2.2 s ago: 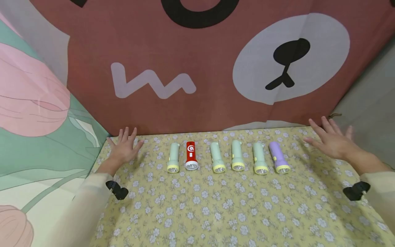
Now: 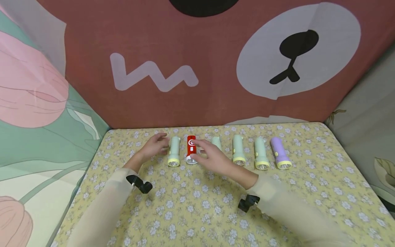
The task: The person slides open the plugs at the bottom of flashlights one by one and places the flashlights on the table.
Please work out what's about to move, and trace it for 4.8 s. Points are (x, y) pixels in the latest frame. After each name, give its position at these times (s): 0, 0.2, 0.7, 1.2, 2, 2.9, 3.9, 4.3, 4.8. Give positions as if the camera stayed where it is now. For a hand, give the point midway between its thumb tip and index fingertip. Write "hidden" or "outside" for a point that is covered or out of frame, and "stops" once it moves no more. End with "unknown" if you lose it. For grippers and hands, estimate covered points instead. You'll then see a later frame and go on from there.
left hand: (169, 137) (170, 137) (172, 138) (173, 139) (174, 142) (174, 142) (171, 141) (174, 139) (179, 136)
right hand: (192, 148) (188, 151) (177, 158) (174, 157) (175, 157) (174, 157) (171, 156) (174, 154) (181, 155)

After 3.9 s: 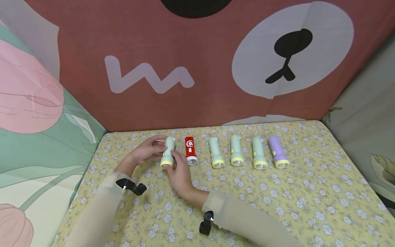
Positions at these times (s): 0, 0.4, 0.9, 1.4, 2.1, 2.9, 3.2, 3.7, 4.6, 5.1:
mint green flashlight: (169, 152) (171, 150) (178, 149) (182, 149) (189, 148) (193, 150) (193, 151) (194, 150) (194, 152) (192, 153)
left hand: (169, 142) (171, 140) (177, 138) (181, 137) (187, 135) (191, 141) (192, 143) (193, 140) (194, 138) (192, 140)
right hand: (168, 157) (172, 156) (178, 157) (183, 157) (193, 151) (193, 153) stops

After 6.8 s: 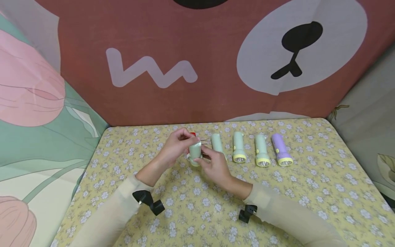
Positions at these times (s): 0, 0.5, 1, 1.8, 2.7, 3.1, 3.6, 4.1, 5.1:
mint green flashlight: (195, 152) (195, 150) (197, 148) (197, 147) (193, 141) (192, 141) (184, 140) (168, 142) (151, 145)
left hand: (198, 140) (198, 138) (198, 135) (198, 138) (191, 126) (190, 126) (182, 127) (165, 129) (148, 133)
right hand: (195, 153) (195, 152) (197, 150) (196, 149) (197, 149) (197, 150) (189, 149) (172, 150) (153, 151)

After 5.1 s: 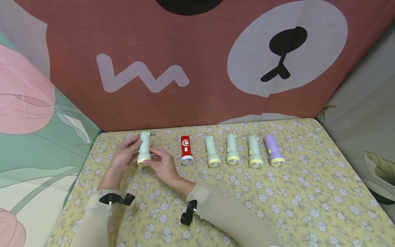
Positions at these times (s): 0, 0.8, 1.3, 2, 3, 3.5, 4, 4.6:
left hand: (141, 137) (139, 141) (139, 141) (140, 142) (139, 142) (137, 140) (139, 136) (156, 136)
right hand: (146, 155) (142, 157) (142, 158) (142, 160) (144, 161) (146, 161) (152, 162) (176, 156)

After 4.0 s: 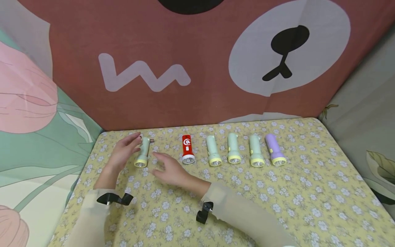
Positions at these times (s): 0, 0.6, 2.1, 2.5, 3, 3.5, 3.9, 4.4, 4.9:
left hand: (141, 135) (157, 135) (184, 138) (186, 139) (186, 139) (185, 138) (185, 135) stops
right hand: (153, 161) (177, 155) (188, 151) (187, 151) (186, 151) (186, 150) (187, 149) (190, 152) (191, 150)

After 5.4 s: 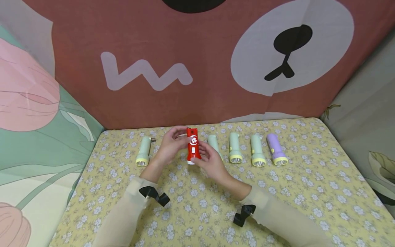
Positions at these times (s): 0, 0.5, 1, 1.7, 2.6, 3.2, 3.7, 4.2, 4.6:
red flashlight: (193, 146) (194, 148) (196, 148) (198, 150) (201, 157) (202, 159) stops
left hand: (191, 133) (192, 135) (195, 136) (198, 141) (200, 149) (200, 146) (201, 146) stops
right hand: (195, 150) (196, 150) (198, 150) (199, 152) (201, 159) (203, 161) stops

